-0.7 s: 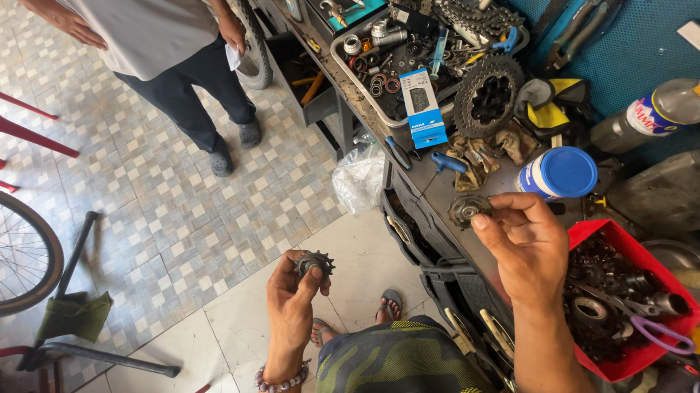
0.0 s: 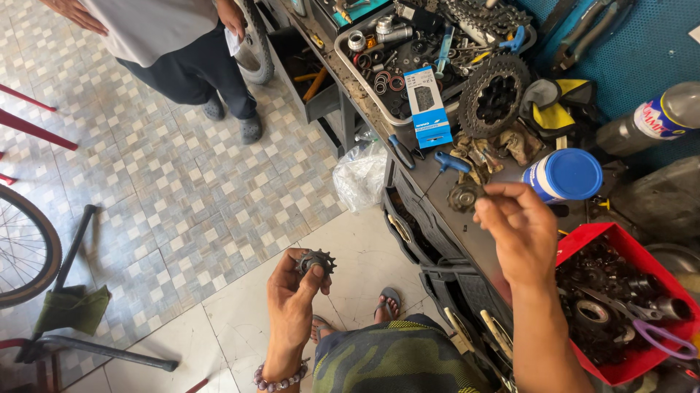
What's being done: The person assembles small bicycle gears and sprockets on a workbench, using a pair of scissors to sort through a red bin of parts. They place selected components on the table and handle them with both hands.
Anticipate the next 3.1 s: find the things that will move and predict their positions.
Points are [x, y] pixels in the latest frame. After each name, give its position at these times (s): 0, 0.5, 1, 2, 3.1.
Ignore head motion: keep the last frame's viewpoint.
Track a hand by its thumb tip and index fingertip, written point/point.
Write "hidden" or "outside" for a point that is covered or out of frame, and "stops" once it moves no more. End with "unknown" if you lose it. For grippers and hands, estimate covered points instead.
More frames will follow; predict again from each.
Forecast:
dark toothed sprocket: [316, 264] [325, 264] [357, 254] [420, 264] [417, 255]
small orange-handled tool: hidden hidden [560, 238] [560, 238] [559, 222]
left hand: [318, 266]/[316, 263] [328, 267]/[324, 265] [362, 257]/[357, 256] [421, 267]/[415, 265] [417, 260]/[414, 257]
right hand: [483, 207]/[487, 193] [493, 196]/[511, 178] [502, 250]/[513, 262] [517, 259]/[528, 250] [558, 201]/[558, 195]

